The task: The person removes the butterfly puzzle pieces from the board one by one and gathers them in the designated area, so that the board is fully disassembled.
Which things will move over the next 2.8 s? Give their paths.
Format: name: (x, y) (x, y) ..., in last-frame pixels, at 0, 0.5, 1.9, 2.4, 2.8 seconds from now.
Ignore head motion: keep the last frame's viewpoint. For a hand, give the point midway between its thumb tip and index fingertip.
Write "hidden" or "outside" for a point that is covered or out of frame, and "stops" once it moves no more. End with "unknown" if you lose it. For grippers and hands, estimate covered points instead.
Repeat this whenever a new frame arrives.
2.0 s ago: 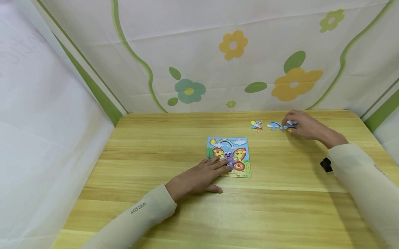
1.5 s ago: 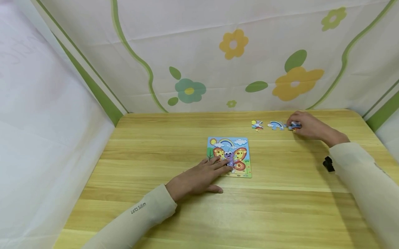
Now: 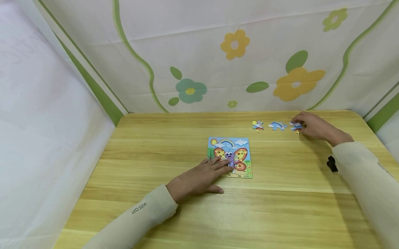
right hand: (299, 126) (300, 126) (287, 123) (256, 130) (232, 139)

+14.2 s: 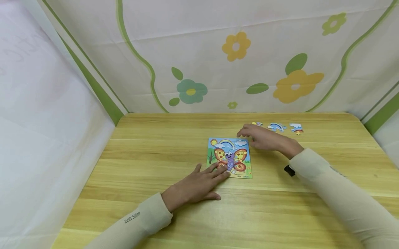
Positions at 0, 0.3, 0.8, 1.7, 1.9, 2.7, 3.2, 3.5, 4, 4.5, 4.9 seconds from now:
right hand: (245, 140) (237, 144) (227, 151) (226, 154) stops

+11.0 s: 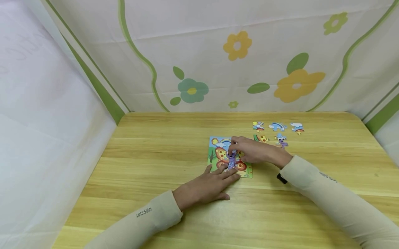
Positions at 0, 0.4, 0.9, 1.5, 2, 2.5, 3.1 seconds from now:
yellow spotted wing puzzle piece: (240, 155) (243, 151) (260, 145) (294, 140) (297, 141) (299, 141) hidden
right hand: (236, 159) (238, 154) (257, 149) (291, 143) (297, 143) (299, 142) (274, 141)

